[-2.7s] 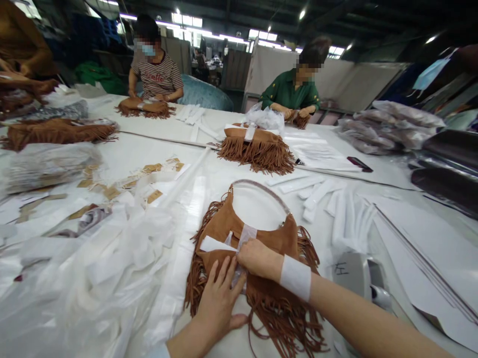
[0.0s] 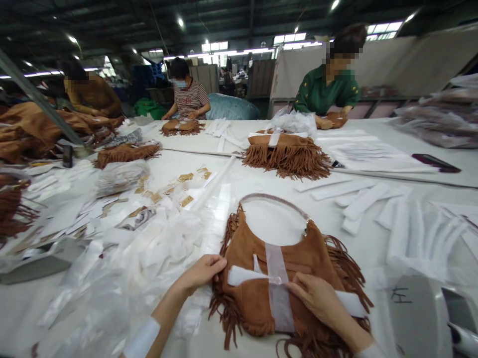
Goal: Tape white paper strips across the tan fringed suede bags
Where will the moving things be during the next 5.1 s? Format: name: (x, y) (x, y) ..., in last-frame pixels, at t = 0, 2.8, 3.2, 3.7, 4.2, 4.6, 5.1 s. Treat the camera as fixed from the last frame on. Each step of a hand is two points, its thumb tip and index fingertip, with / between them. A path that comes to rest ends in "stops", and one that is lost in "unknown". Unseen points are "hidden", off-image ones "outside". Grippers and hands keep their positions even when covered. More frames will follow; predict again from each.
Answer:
bunch of white paper strips: (153, 259) (153, 259) (143, 258) (149, 258) (144, 253) (125, 243) (131, 250)
left hand: (230, 260)/(224, 272) (134, 225)/(133, 230) (143, 241)/(136, 245) (140, 245)/(145, 239) (138, 242)/(140, 235) (128, 239)/(127, 232) (131, 234)/(130, 237)

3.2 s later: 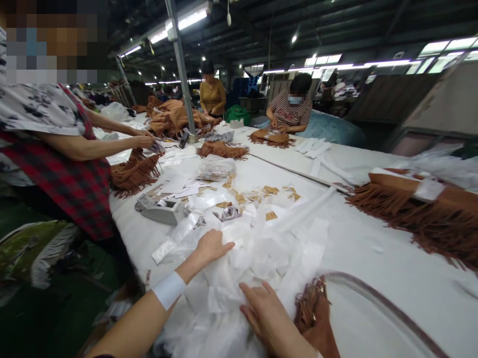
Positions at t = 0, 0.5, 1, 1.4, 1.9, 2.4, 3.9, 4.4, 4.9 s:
bunch of white paper strips: (232, 264) (231, 264) (230, 257) (227, 243) (221, 248) (224, 250) (240, 259) (226, 260) (200, 258)
left hand: (232, 244)/(222, 242) (224, 244)/(227, 240) (224, 241)/(226, 234) (225, 237)/(224, 229) (222, 230)/(217, 230) (227, 228)/(225, 228) (232, 244)/(241, 258) (214, 229)/(219, 242) (207, 231)/(206, 238)
right hand: (248, 308)/(240, 288) (255, 326)/(245, 304) (250, 315)/(245, 292) (237, 255)/(238, 248) (247, 259)/(245, 251) (253, 266)/(253, 279) (235, 268)/(236, 260) (222, 290)/(221, 272) (217, 323)/(223, 283)

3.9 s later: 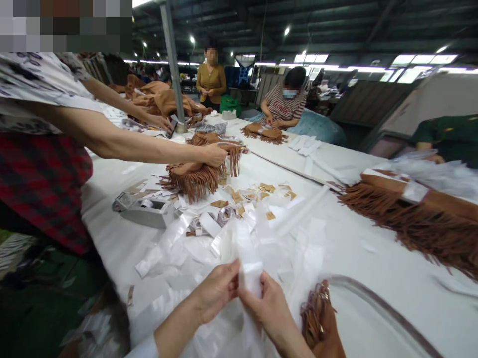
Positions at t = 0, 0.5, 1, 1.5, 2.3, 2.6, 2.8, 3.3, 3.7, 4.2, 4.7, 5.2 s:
bunch of white paper strips: (246, 273) (228, 274) (198, 280) (171, 282) (172, 261) (187, 250) (197, 246) (235, 241) (255, 242) (253, 245) (268, 231) (288, 244)
left hand: (238, 259)/(247, 272) (213, 237)/(218, 251) (207, 242)/(205, 250) (192, 218)/(205, 216) (184, 205)/(196, 198) (190, 199)/(202, 195) (194, 199)/(208, 198) (237, 209)/(244, 211) (258, 225)/(261, 226) (255, 222)/(256, 227) (278, 198)/(274, 198) (312, 212)/(297, 205)
right hand: (241, 286)/(241, 275) (226, 312)/(223, 290) outside/(226, 304) (254, 283)/(256, 252) (267, 232)/(270, 239) (301, 214)/(297, 219) (298, 215)/(296, 219) (300, 218)/(295, 224) (305, 213)/(294, 219) (323, 215)/(309, 218) (303, 213)/(287, 227) (291, 225)/(275, 218)

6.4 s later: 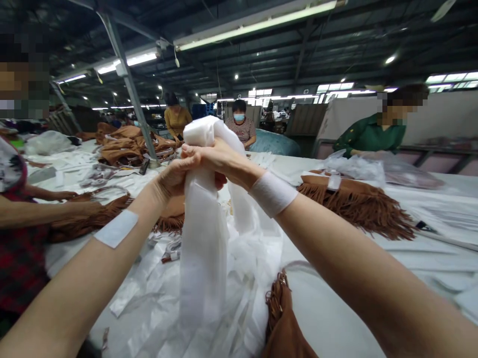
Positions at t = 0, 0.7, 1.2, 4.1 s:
bunch of white paper strips: (205, 204) (155, 221) (158, 250) (172, 336)
left hand: (202, 150)/(214, 169) (170, 180)/(170, 179) (176, 222)/(181, 228) (163, 316)/(163, 309)

